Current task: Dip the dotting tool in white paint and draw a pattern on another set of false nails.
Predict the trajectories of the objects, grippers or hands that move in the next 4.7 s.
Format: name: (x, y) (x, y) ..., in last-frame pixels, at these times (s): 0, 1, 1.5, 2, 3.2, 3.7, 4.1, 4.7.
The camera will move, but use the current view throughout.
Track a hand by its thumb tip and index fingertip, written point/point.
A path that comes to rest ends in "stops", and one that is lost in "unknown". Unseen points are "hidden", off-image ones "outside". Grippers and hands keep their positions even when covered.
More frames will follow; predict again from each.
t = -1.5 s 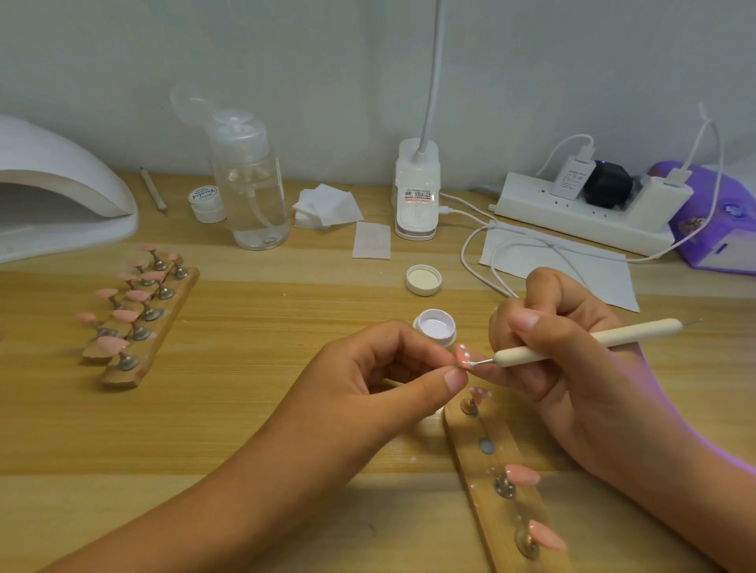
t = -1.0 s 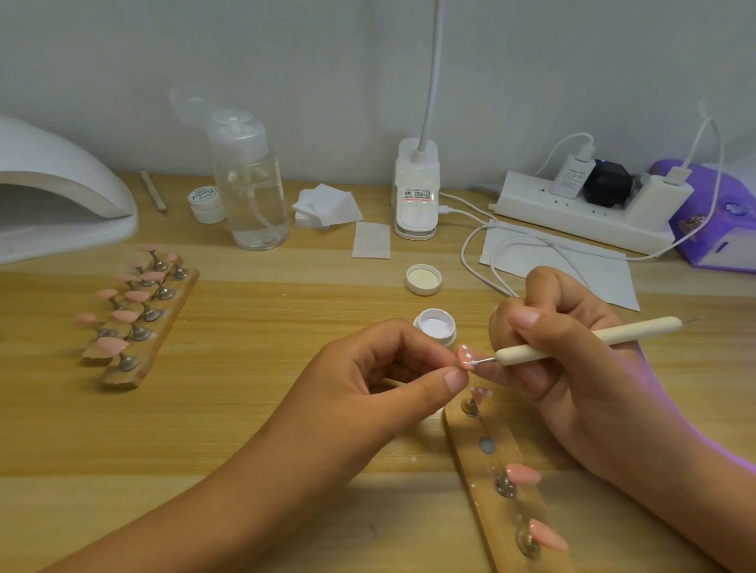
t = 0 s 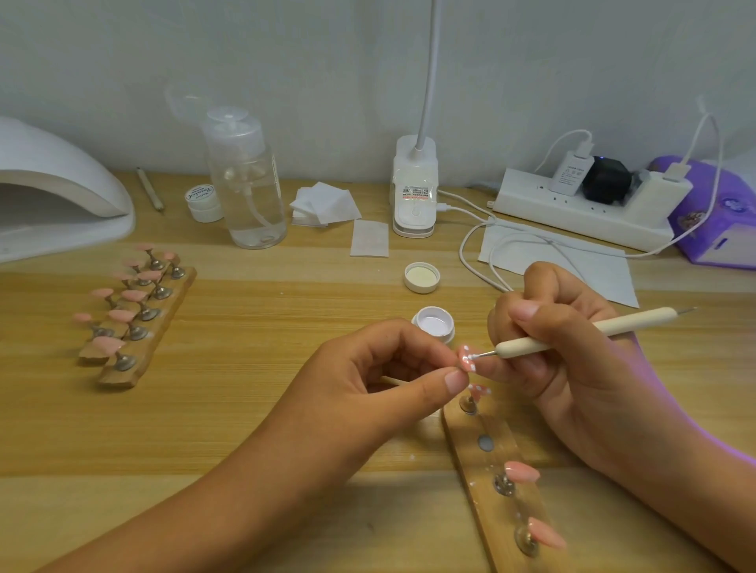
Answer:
cream dotting tool: (586, 332) (590, 316) (595, 303) (605, 301) (496, 271) (488, 279) (519, 256) (650, 309)
pink false nail on metal stand: (467, 358) (458, 350) (506, 429) stops
pink false nail on metal stand: (517, 474) (517, 474) (517, 474) (517, 474) (406, 292) (410, 298) (413, 303) (451, 350)
left hand: (472, 389)/(469, 378) (469, 381)/(473, 357) (508, 451)/(509, 441) (501, 466)/(487, 455) (413, 323)/(412, 299) (425, 319)/(421, 297) (423, 330)/(431, 302) (466, 372)/(459, 362)
right hand: (513, 311)/(552, 335) (519, 274)/(547, 317) (535, 257)/(552, 301) (563, 234)/(536, 279) (449, 291)/(436, 294) (445, 299)/(433, 299) (458, 275)/(456, 277) (539, 282)/(585, 298)

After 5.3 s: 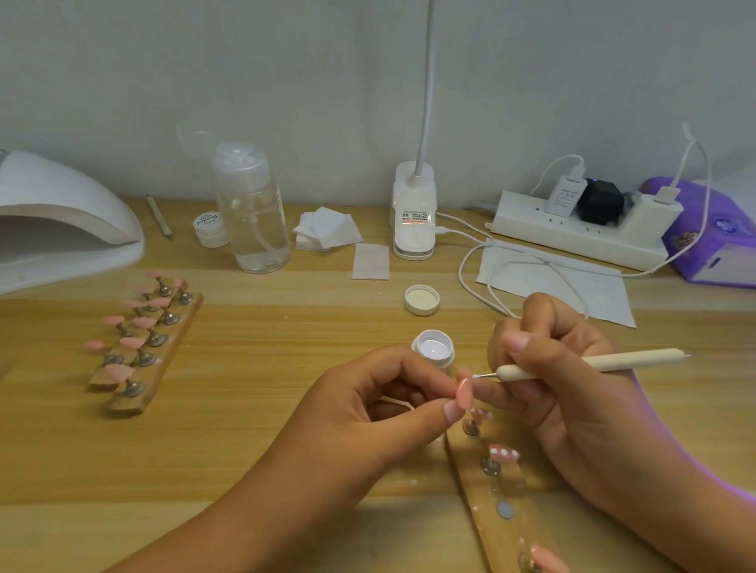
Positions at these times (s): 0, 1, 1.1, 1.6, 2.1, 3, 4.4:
cream dotting tool: (589, 364) (583, 368) (584, 368) (583, 369) (584, 369) (582, 370) (542, 263)
pink false nail on metal stand: (464, 395) (464, 396) (464, 397) (464, 397) (464, 397) (464, 400) (411, 330)
left hand: (477, 421)/(466, 407) (481, 423)/(469, 414) (483, 423)/(471, 414) (475, 419)/(467, 415) (477, 419)/(469, 415) (478, 419)/(471, 415) (418, 352)/(430, 340)
right hand: (494, 347)/(543, 369) (483, 359)/(536, 370) (492, 356)/(536, 371) (497, 353)/(539, 371) (487, 361)/(540, 373) (500, 351)/(536, 373) (481, 268)/(458, 274)

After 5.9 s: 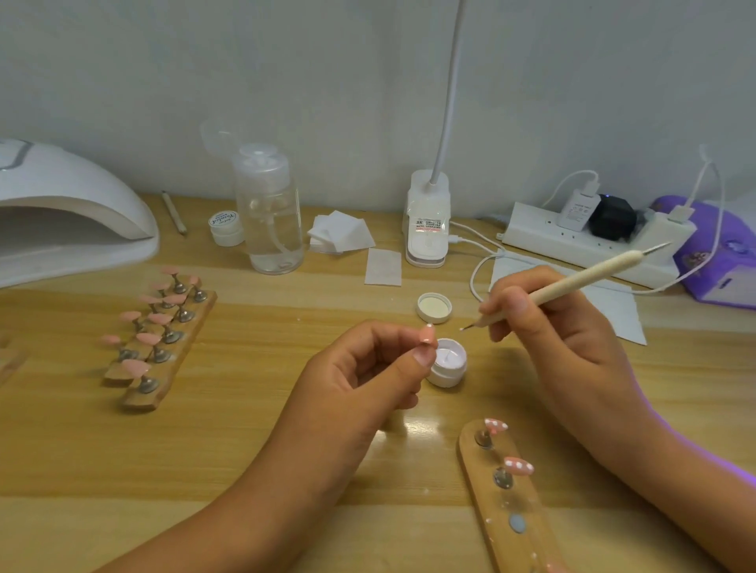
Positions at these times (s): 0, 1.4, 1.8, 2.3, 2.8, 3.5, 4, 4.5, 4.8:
cream dotting tool: (562, 288) (604, 377) (604, 377) (599, 379) (601, 379) (602, 379) (619, 382) (557, 295) (514, 303)
pink false nail on metal stand: (428, 337) (479, 393) (479, 392) (478, 394) (479, 394) (479, 396) (480, 398) (443, 356) (427, 336)
left hand: (442, 356)/(445, 340) (491, 422)/(480, 412) (486, 418)/(479, 412) (484, 418)/(482, 411) (484, 420)/(484, 411) (484, 420)/(483, 413) (486, 425)/(481, 417) (457, 372)/(458, 360) (436, 356)/(443, 340)
right hand: (500, 293)/(478, 312) (517, 359)/(550, 380) (517, 358)/(554, 380) (514, 358)/(547, 379) (514, 360)/(549, 379) (514, 361)/(551, 381) (553, 345)/(541, 365) (476, 290)/(478, 293) (452, 316)/(463, 336)

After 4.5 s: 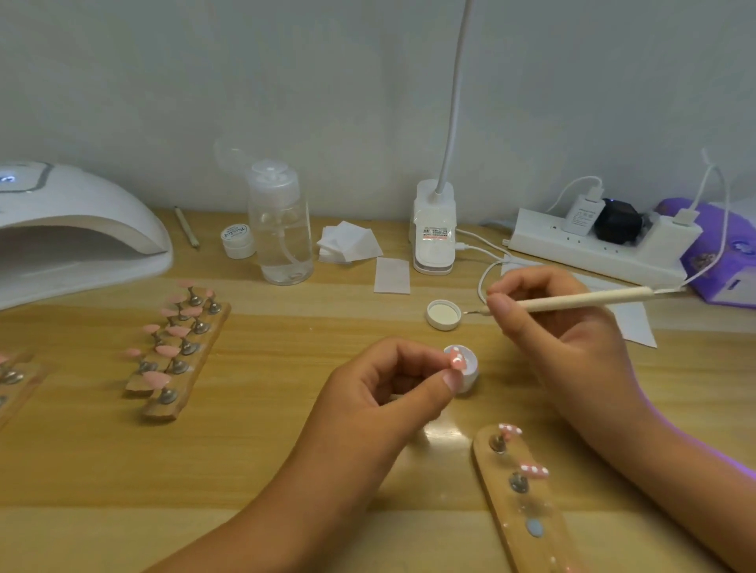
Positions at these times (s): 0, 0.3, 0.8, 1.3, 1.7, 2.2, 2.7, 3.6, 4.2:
cream dotting tool: (567, 301) (524, 310) (514, 316) (655, 316) (638, 392) (629, 400) (630, 403) stops
pink false nail on metal stand: (457, 363) (440, 344) (444, 349) (472, 380) (487, 391) (494, 402) stops
left hand: (471, 379)/(472, 366) (450, 363)/(456, 347) (453, 367)/(462, 352) (481, 398)/(485, 388) (493, 414)/(493, 410) (500, 427)/(501, 420) stops
right hand: (487, 298)/(488, 300) (463, 323)/(474, 342) (451, 335)/(462, 347) (571, 330)/(583, 312) (542, 372)/(578, 390) (525, 384)/(568, 398) (529, 378)/(569, 398) (525, 384)/(570, 399) (527, 384)/(572, 400)

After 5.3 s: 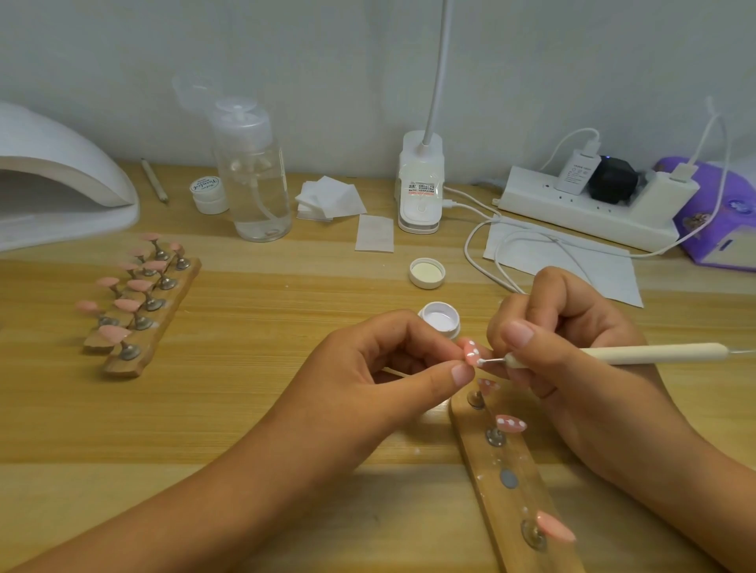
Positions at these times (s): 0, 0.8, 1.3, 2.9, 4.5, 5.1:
cream dotting tool: (615, 356) (622, 337) (614, 342) (632, 320) (601, 303) (525, 269)
pink false nail on metal stand: (470, 353) (479, 365) (480, 368) (512, 430) (525, 470) (525, 470)
pink false nail on metal stand: (550, 528) (550, 528) (550, 528) (550, 528) (511, 395) (399, 275)
left hand: (476, 382)/(475, 378) (481, 388)/(481, 383) (483, 390)/(484, 384) (534, 458)/(520, 449) (527, 444)/(546, 412) (412, 307)/(414, 304)
right hand: (510, 332)/(549, 349) (535, 302)/(546, 334) (509, 320)/(546, 344) (540, 271)/(569, 310) (519, 299)/(503, 275) (472, 290)/(461, 294)

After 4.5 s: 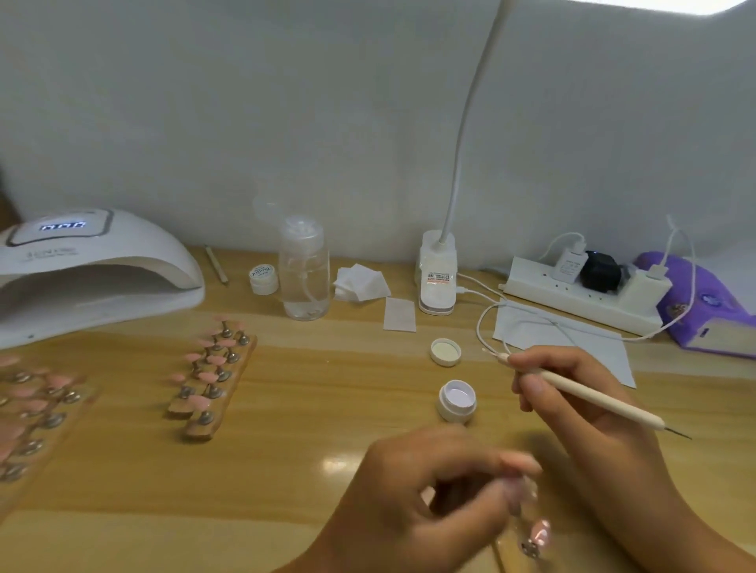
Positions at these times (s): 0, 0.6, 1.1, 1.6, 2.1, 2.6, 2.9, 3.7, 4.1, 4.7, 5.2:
cream dotting tool: (585, 393) (526, 362) (504, 366) (598, 334) (607, 409) (596, 418) (593, 419) (594, 421) (593, 421) (592, 419) (612, 303)
pink false nail on metal stand: (520, 466) (432, 366) (442, 384) (455, 391) (495, 438) (496, 444) (496, 445) (495, 444) (495, 444) (496, 445) (486, 434)
left hand: (535, 506)/(547, 481) (442, 391)/(442, 387) (466, 405)/(456, 387) (474, 411)/(469, 398) (495, 458)/(492, 453) (495, 464)/(491, 458) (498, 465)/(490, 459) (496, 466)/(489, 458) (501, 467)/(491, 460) (502, 470)/(491, 459) (489, 448)/(490, 444)
right hand: (523, 386)/(510, 367) (486, 376)/(478, 379) (468, 378)/(460, 383) (539, 348)/(545, 337) (519, 386)/(565, 409) (518, 405)/(549, 421) (516, 405)/(547, 421) (515, 407)/(547, 421) (516, 411)/(548, 422) (521, 402)/(548, 420) (559, 303)/(521, 296)

